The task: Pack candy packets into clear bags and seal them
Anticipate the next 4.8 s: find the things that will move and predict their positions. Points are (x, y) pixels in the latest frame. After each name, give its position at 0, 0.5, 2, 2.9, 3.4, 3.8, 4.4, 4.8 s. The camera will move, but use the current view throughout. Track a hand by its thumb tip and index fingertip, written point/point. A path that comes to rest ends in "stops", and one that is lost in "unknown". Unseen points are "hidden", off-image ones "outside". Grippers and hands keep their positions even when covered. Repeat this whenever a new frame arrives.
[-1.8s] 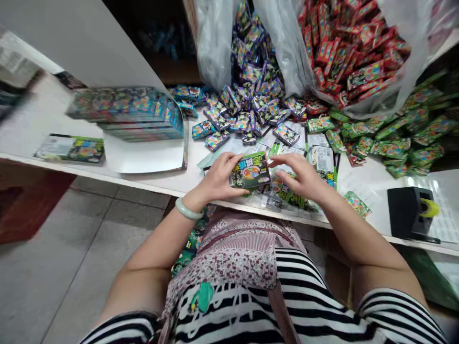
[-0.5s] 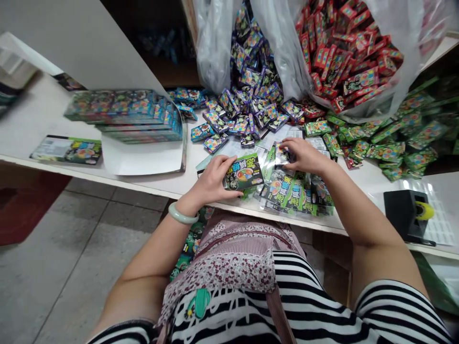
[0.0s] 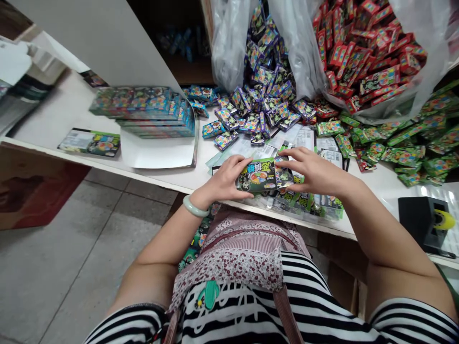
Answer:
clear bag with green-black printed card: (257, 176) (254, 174) (226, 172) (247, 180) (249, 172) (256, 184) (255, 204) (255, 203)
blue candy packet: (213, 129) (213, 129) (286, 160) (274, 178) (265, 164) (268, 162) hidden hidden
left hand: (253, 198)/(254, 158) (251, 196)/(248, 155) (232, 195)/(222, 156) (245, 202)/(245, 162) (249, 194)/(239, 158) (262, 202)/(249, 165) (255, 198)/(250, 175) (250, 196)/(246, 176)
right hand: (285, 186)/(271, 168) (273, 167)/(265, 159) (283, 170)/(279, 150) (281, 189)/(265, 173) (267, 184)/(266, 165) (272, 178)/(271, 162) (265, 190)/(258, 184) (272, 184)/(282, 175)

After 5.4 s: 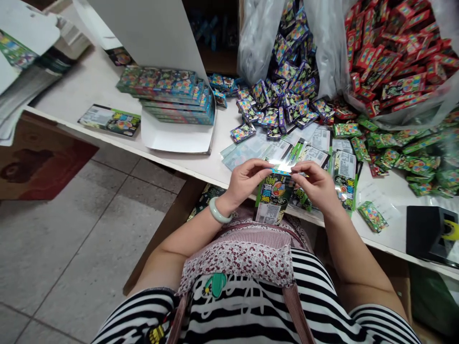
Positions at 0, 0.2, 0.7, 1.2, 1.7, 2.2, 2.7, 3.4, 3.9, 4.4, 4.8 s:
clear bag with green-black printed card: (273, 195) (272, 197) (273, 197) (273, 199) (280, 198) (276, 197) (278, 196) (283, 200) (280, 199) (277, 183) (144, 62)
left hand: (273, 172)/(271, 168) (275, 173)/(270, 172) (271, 180)/(271, 176) (270, 182)/(272, 181) (285, 174)/(286, 169) (275, 174)/(273, 169) (281, 172)/(281, 166) (286, 173)/(285, 173) (292, 174)/(283, 169) (261, 192)/(265, 182) (141, 73)/(149, 56)
right hand: (291, 176)/(293, 171) (286, 177)/(291, 175) (288, 181)/(288, 180) (288, 186)/(289, 188) (302, 174)/(302, 174) (349, 187)/(349, 173) (391, 206)/(390, 207) (293, 168)/(298, 170) (286, 166)/(295, 169) (289, 168)/(290, 168) (277, 171)/(280, 172)

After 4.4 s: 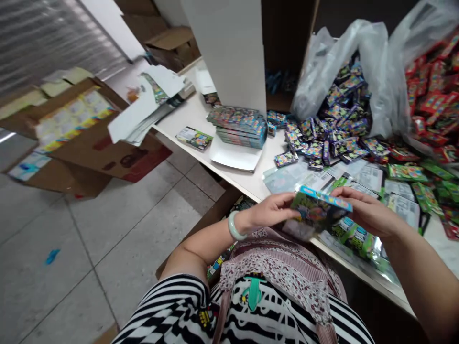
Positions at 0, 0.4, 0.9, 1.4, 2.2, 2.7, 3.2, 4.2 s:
clear bag with green-black printed card: (316, 211) (229, 104) (232, 111) (238, 112) stops
clear bag with green-black printed card: hidden hidden hidden hidden (302, 196) (307, 179) (325, 199) (316, 201)
left hand: (301, 216)/(305, 207) (227, 111)/(234, 101) (208, 106)/(204, 102) (213, 109)/(210, 107) (291, 201)/(289, 183) (279, 177)/(286, 175) (303, 193)/(304, 186) (313, 191)/(313, 196)
right hand: (333, 199)/(332, 198) (318, 199)/(319, 200) (308, 197)/(310, 200) (322, 203)/(322, 205) (313, 180)/(309, 178) (349, 178)/(344, 176) (347, 192)/(357, 179) (334, 190)/(334, 190)

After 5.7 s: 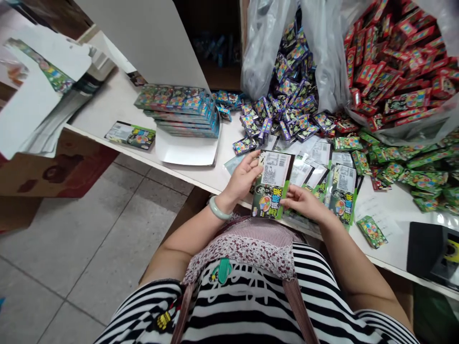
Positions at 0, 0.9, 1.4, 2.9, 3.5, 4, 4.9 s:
clear bag with green-black printed card: (271, 185) (274, 202) (271, 205) (279, 203) (282, 204) (278, 205) (274, 201)
left hand: (264, 167)/(263, 151) (274, 177)/(274, 172) (275, 177)/(267, 180) (275, 179)/(269, 176) (280, 180)/(277, 177) (282, 180)/(279, 181) (276, 174)/(275, 172)
right hand: (280, 201)/(280, 193) (293, 181)/(295, 177) (284, 179)/(287, 183) (387, 206)/(383, 201) (404, 212)/(405, 215) (286, 178)/(289, 181) (294, 173)/(294, 171)

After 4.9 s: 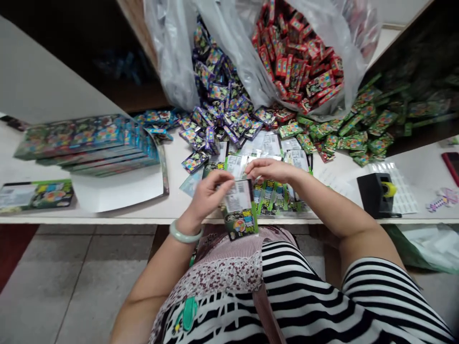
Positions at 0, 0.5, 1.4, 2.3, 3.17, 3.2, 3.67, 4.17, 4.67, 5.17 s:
clear bag with green-black printed card: (239, 208) (233, 182) (234, 179) (234, 183) (236, 181) (234, 180) (228, 181) (220, 181) (227, 180) (228, 184)
green candy packet: (306, 142) (305, 145) (280, 155) (258, 175) hidden hidden hidden hidden hidden hidden
handful of red candy packets: hidden hidden hidden hidden hidden hidden (297, 84) (301, 72) (295, 94) (270, 122)
left hand: (230, 183)/(229, 180) (212, 181)/(202, 173) (234, 197)/(231, 164) (235, 199)/(227, 166) (240, 199)/(229, 166) (239, 199)/(228, 166) (233, 197)/(224, 167) (222, 194)/(214, 166) (228, 194)/(221, 165) (229, 202)/(222, 170)
right hand: (250, 174)/(249, 172) (305, 146)/(310, 144) (282, 159)/(288, 140) (261, 178)/(259, 162) (251, 168)/(252, 166) (251, 169)/(250, 167) (272, 128)/(267, 124) (298, 43)/(303, 52) (296, 114)/(294, 97) (279, 132)/(278, 116)

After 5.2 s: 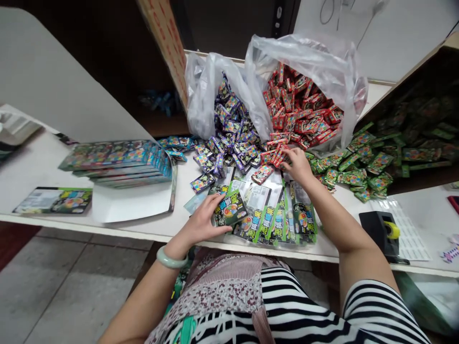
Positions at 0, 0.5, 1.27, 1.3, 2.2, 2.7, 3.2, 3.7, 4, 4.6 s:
clear bag with green-black printed card: (229, 208) (227, 211) (231, 209) (231, 208) (235, 212) (224, 211) (214, 205) (221, 207) (223, 214) (222, 213)
red candy packet: (282, 158) (283, 162) (274, 195) (273, 194) (249, 206) hidden hidden hidden hidden hidden
purple candy packet: hidden hidden hidden hidden (244, 162) (248, 155) (249, 191) (254, 203) (245, 213) (244, 202)
left hand: (229, 226)/(226, 194) (228, 228)/(224, 195) (232, 230)/(226, 196) (233, 230)/(227, 196) (235, 234)/(231, 196) (228, 231)/(220, 195) (220, 226)/(209, 192) (224, 230)/(217, 195) (225, 236)/(222, 198) (224, 237)/(222, 199)
right hand: (282, 163)/(282, 149) (285, 160)/(291, 155) (276, 207)/(276, 188) (275, 206)/(274, 186) (249, 222)/(241, 195) (245, 160)/(245, 150) (250, 182)/(246, 184) (256, 213)/(253, 192) (259, 223)/(241, 204) (255, 212)/(240, 194)

